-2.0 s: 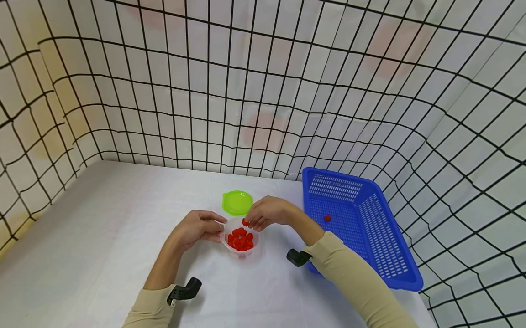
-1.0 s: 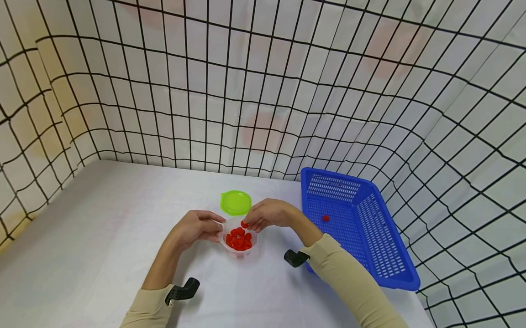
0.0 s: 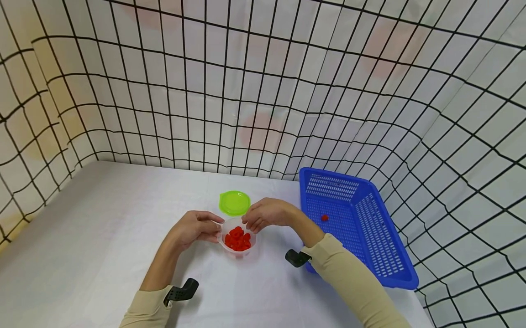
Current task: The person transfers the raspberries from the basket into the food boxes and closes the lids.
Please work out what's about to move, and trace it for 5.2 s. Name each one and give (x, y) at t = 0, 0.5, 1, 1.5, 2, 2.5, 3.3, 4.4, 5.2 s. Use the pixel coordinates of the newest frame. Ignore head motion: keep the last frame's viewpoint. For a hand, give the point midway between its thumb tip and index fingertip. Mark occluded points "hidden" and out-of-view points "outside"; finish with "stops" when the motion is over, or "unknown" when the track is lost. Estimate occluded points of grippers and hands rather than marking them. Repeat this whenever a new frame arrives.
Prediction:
red raspberry: (324, 218) (324, 218) (324, 218) (324, 218) (324, 218) (324, 218) (325, 219) (323, 206) (295, 194)
right hand: (248, 222) (274, 198) (315, 194) (334, 204) (336, 213) (331, 215) (329, 216) (326, 202) (298, 192)

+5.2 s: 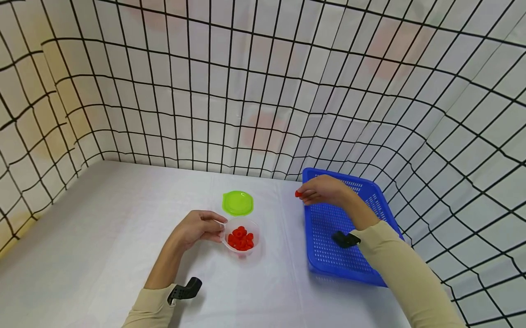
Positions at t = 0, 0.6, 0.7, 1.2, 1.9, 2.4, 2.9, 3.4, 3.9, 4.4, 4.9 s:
red raspberry: (298, 194) (267, 204) (263, 206) (251, 219) (244, 232) (243, 232) (243, 233) (243, 233) (243, 233) hidden hidden
right hand: (301, 192) (269, 201) (266, 203) (253, 217) (246, 227) (246, 228) (246, 229) (246, 229) (246, 228) (251, 213) (261, 201)

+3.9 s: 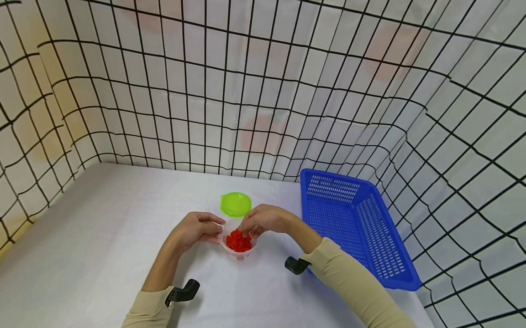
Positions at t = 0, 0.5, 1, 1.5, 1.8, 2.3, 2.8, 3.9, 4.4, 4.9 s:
green plastic lid: (236, 204) (236, 204) (236, 204) (236, 204) (236, 204) (236, 204) (236, 204) (237, 202) (237, 197) (241, 188)
left hand: (226, 225) (226, 224) (226, 224) (221, 216) (221, 207) (223, 191) (225, 194) (223, 192) (224, 188) (229, 182)
right hand: (244, 230) (249, 215) (259, 202) (260, 198) (263, 195) (262, 194) (258, 196) (256, 196) (257, 191) (260, 187)

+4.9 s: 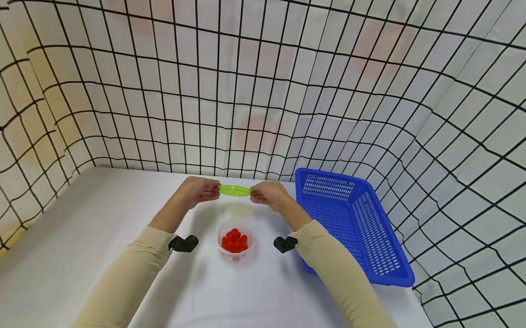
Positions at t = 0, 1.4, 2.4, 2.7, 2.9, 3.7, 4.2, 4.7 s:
green plastic lid: (235, 190) (236, 230) (236, 235) stops
left hand: (224, 184) (225, 225) (225, 230) (226, 228) stops
right hand: (254, 189) (255, 227) stops

